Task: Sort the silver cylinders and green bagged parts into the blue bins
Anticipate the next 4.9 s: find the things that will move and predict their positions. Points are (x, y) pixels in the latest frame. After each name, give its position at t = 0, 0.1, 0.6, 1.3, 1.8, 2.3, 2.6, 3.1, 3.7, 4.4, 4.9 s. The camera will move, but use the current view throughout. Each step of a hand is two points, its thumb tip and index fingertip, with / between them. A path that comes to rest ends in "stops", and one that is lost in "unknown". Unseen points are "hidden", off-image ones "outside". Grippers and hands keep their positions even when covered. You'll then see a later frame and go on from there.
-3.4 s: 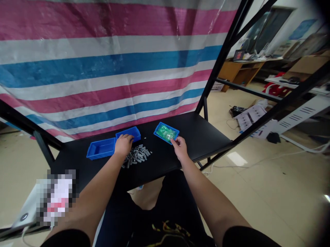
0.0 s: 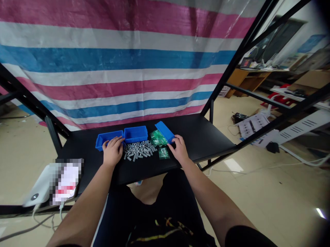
blue plastic bin: (165, 132) (166, 131) (175, 129) (180, 123) (163, 124) (159, 126) (158, 127) stops
green bag of parts: hidden hidden hidden hidden hidden hidden hidden hidden hidden (177, 144) (183, 139)
left hand: (122, 144)/(125, 139) (121, 145)/(125, 139) (121, 145)/(125, 139) (124, 144)/(126, 139) (124, 146)/(128, 139) (126, 147)/(129, 140) (127, 147)/(129, 139) (127, 147)/(129, 137) (127, 147)/(130, 137) (126, 147)/(128, 141) (127, 158)/(128, 152)
right hand: (170, 144)/(171, 143) (171, 143)/(173, 142) (176, 141)/(179, 141) (186, 127)/(192, 125) (172, 123)/(172, 119) (167, 124)/(164, 124) (167, 126)/(164, 125) (166, 127)/(165, 123) (166, 128)/(166, 124) (182, 149)/(180, 144) (186, 144)/(183, 144)

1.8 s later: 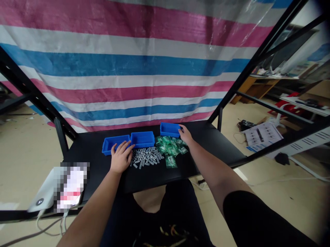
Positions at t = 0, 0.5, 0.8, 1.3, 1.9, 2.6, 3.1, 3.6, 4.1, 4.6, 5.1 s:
blue plastic bin: (171, 130) (166, 132) (165, 133) stops
green bag of parts: hidden hidden hidden hidden hidden (185, 153) (194, 149) (137, 154) stops
green bag of parts: (171, 162) (171, 162) (171, 162) (171, 162) (171, 162) (171, 162) (171, 162) (171, 162) (171, 162) (171, 162) (183, 183)
left hand: (131, 152)/(136, 145) (133, 153)/(136, 146) (134, 153)/(136, 145) (134, 153)/(137, 143) (134, 154)/(137, 144) (133, 154)/(135, 148) (134, 166)/(135, 160) (141, 171)/(143, 162) (140, 166)/(139, 156) (143, 171)/(143, 162) (182, 187)/(184, 169)
right hand: (179, 130)/(179, 125) (175, 131)/(171, 130) (174, 132)/(171, 131) (173, 134)/(172, 129) (173, 134)/(173, 130) (190, 158)/(189, 153) (196, 155)/(193, 154) (154, 151)/(152, 149) (181, 165)/(179, 156) (181, 163)/(181, 156) (175, 156)/(181, 141)

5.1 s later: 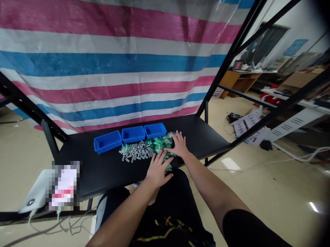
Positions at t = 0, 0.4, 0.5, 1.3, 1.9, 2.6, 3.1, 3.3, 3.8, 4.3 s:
green bag of parts: (169, 167) (168, 166) (167, 166) (133, 146) (136, 146) hidden hidden hidden hidden hidden
green bag of parts: hidden hidden hidden hidden (175, 147) (175, 136) (179, 143) (176, 142) (181, 146) (161, 139)
left hand: (171, 174)/(173, 158) (169, 170)/(172, 161) (168, 169)/(172, 161) (141, 156)/(141, 147) (144, 162)/(146, 157) (144, 162)/(145, 155) (142, 159)/(133, 145) (143, 160)/(140, 147) stops
right hand: (165, 148)/(171, 134) (167, 147)/(168, 140) (168, 146)/(169, 140) (167, 151)/(169, 139) (173, 147)/(173, 146) (173, 134)/(175, 133) (139, 151)/(139, 143) (166, 145)/(168, 138) (178, 144)/(177, 144) (157, 136)/(156, 136)

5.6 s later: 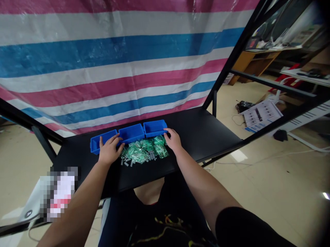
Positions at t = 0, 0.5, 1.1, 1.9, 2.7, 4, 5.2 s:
green bag of parts: hidden (161, 143) (159, 145) (154, 130) (154, 130) (154, 130) hidden
green bag of parts: hidden hidden hidden (160, 141) (171, 145) (162, 140) (155, 126)
left hand: (123, 143)/(123, 140) (134, 171)/(136, 167) (136, 173)/(138, 172) stops
right hand: (166, 133)/(164, 129) (166, 144)/(164, 140) (163, 151)/(158, 150) (159, 140)/(160, 137) (176, 141)/(175, 141) (161, 141)/(159, 133) (157, 127)/(158, 127)

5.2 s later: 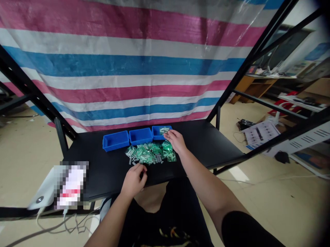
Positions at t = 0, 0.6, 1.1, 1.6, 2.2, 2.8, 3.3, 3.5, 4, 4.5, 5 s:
green bag of parts: (167, 146) (168, 147) (164, 135) (162, 133) hidden hidden hidden hidden hidden hidden hidden
green bag of parts: hidden hidden (174, 161) (174, 160) (164, 148) (163, 132) hidden hidden hidden hidden hidden
green bag of parts: hidden hidden hidden hidden hidden (168, 148) (168, 148) (169, 147) (170, 145) (171, 144) (161, 135)
right hand: (167, 132)/(168, 132) (168, 149)/(167, 144) (164, 137)/(165, 136) (173, 155)/(172, 149) (162, 146)/(164, 145) (170, 139)/(169, 133) (172, 146)/(171, 140) (173, 150)/(170, 141) (173, 144)/(174, 143) (173, 143)/(175, 144) (163, 139)/(162, 134)

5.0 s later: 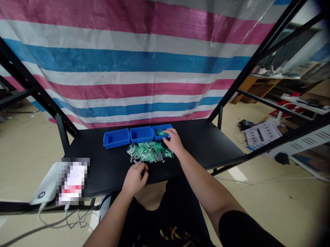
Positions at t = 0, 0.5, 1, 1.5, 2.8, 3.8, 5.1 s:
green bag of parts: hidden (173, 145) (169, 131) (165, 132) hidden hidden hidden
green bag of parts: (168, 154) (168, 154) (168, 154) (169, 152) (164, 132) hidden hidden
right hand: (165, 137)/(164, 133) (173, 145)/(172, 140) (174, 133)/(174, 133) (168, 152)/(167, 145) (160, 147)/(157, 144) (160, 147)/(160, 140) (158, 148)/(154, 145)

